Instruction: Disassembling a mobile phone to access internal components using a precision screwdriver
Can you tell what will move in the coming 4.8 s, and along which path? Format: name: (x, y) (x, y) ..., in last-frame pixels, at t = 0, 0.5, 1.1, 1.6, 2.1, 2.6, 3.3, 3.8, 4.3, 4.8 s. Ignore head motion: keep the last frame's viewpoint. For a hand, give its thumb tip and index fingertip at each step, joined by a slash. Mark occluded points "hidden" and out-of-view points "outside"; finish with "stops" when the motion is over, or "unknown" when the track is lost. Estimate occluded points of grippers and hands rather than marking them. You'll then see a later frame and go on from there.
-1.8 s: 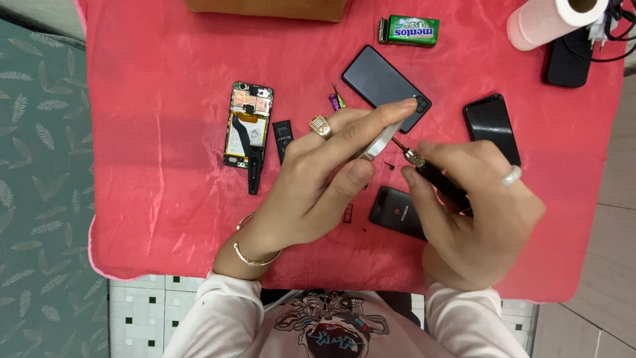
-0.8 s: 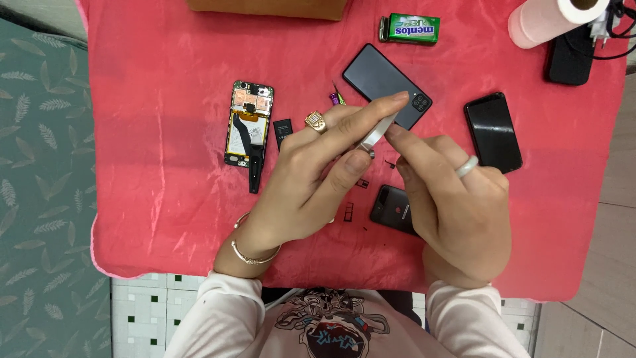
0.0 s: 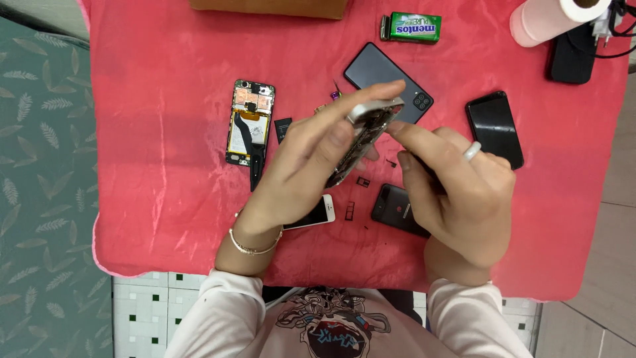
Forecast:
opened white iPhone body: (362, 139) (342, 133) (338, 142) (333, 140) (339, 142) (327, 89) (323, 187) (299, 182) (301, 200) (313, 238)
black precision screwdriver: (429, 175) (426, 157) (428, 161) (435, 157) (469, 148) (489, 149) (474, 163) (485, 159) (477, 161) (462, 174)
left hand: (351, 127)/(397, 91) (316, 91)/(380, 68) (309, 93)/(377, 78) (302, 92)/(377, 72) (368, 153)/(364, 123) (338, 94)/(339, 79) (342, 202)/(343, 174) (292, 163)/(304, 150) (278, 176)/(308, 167) (277, 216)/(320, 188)
right hand: (417, 143)/(396, 128) (399, 145)/(399, 125) (407, 157)/(407, 135) (416, 152)/(420, 128) (467, 150)/(478, 131) (480, 154)/(494, 129) (467, 170)/(474, 142) (480, 165)/(485, 138) (469, 167)/(467, 136) (454, 176)/(450, 153)

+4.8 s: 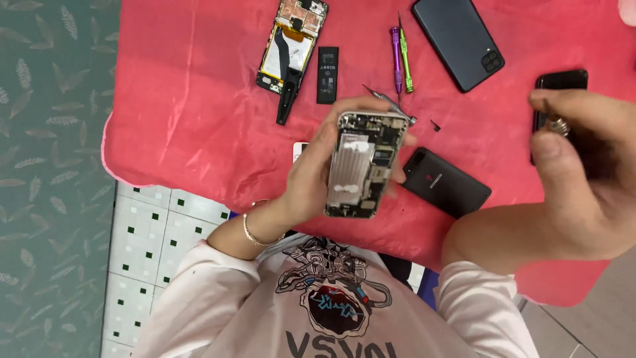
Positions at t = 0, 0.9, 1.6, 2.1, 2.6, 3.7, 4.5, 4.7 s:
opened white iPhone body: (365, 165) (364, 167) (357, 159) (353, 162) (336, 147) (337, 185) (397, 179) (368, 159)
black precision screwdriver: (561, 130) (559, 141) (552, 133) (487, 93) (447, 116) (445, 126) stops
left hand: (334, 127)/(384, 111) (328, 128)/(384, 102) (320, 120)/(373, 94) (314, 122)/(368, 95) (296, 108)/(352, 80) (288, 135)/(333, 120) (336, 108)/(394, 113) (342, 113)/(393, 122)
right hand: (551, 131)/(554, 101) (538, 135)/(541, 118) (524, 128)/(531, 110) (467, 85)/(472, 80) (436, 112)/(452, 112) (324, 208)/(337, 175) (379, 199)/(403, 176) (358, 178)/(371, 155)

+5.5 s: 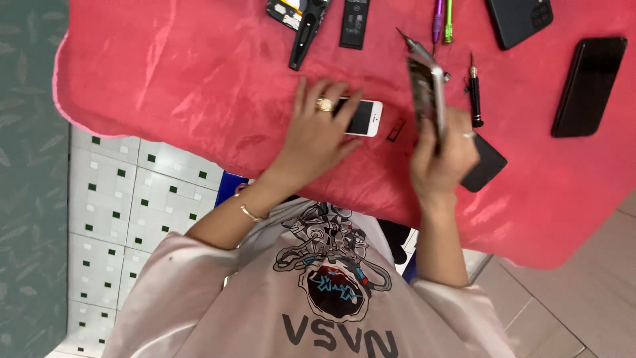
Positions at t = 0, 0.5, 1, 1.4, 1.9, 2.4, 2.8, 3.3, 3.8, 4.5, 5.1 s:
opened white iPhone body: (428, 99) (415, 89) (377, 91) (379, 94) (374, 92) (365, 88) (364, 89) (460, 78) (513, 74) (492, 72) (580, 78)
white iPhone screen assembly: (350, 116) (350, 116) (350, 116) (350, 116) (350, 116) (350, 116) (302, 108) (308, 110) (349, 101) (386, 98) (376, 101)
left hand: (357, 143)/(360, 93) (323, 143)/(330, 102) (297, 137)/(302, 98) (297, 138)/(303, 96) (301, 131)/(306, 93) (296, 134)/(304, 94) (296, 134)/(303, 94) (300, 132)/(305, 91) (320, 93)/(339, 89) (383, 116)/(384, 77) (379, 131)/(385, 89)
right hand: (427, 122)/(435, 111) (420, 107)/(421, 103) (380, 102)/(384, 95) (382, 98)/(386, 91) (367, 106)/(371, 77) (357, 100)/(364, 79) (358, 105)/(373, 80) (468, 93)/(463, 93) (510, 96)/(521, 58) (484, 90)/(521, 45) (592, 82)/(597, 60)

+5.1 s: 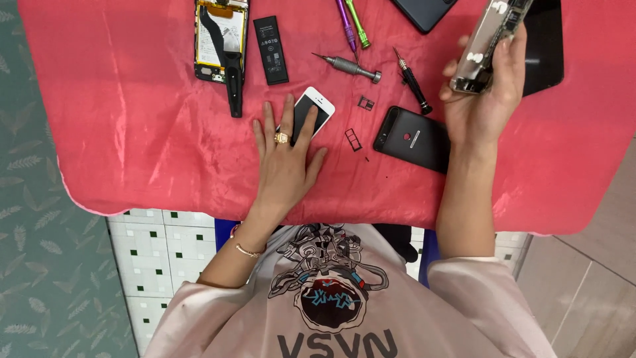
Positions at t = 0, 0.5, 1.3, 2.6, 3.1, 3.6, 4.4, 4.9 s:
opened white iPhone body: (492, 40) (476, 54) (467, 72) (457, 74) (455, 64) (452, 72) (443, 63) (447, 65)
left hand: (325, 146)/(313, 107) (328, 140)/(320, 106) (331, 143)/(334, 122) (350, 177)/(353, 181) (329, 165)/(335, 174) (299, 154)/(302, 154) (266, 138)/(270, 141) (324, 91)/(320, 93)
right hand: (502, 41)/(503, 17) (496, 44)/(495, 23) (486, 49)/(476, 54) (470, 57)/(465, 52) (465, 55)/(461, 42) (471, 56)/(463, 54) (457, 60)/(456, 51) (398, 81)/(402, 67)

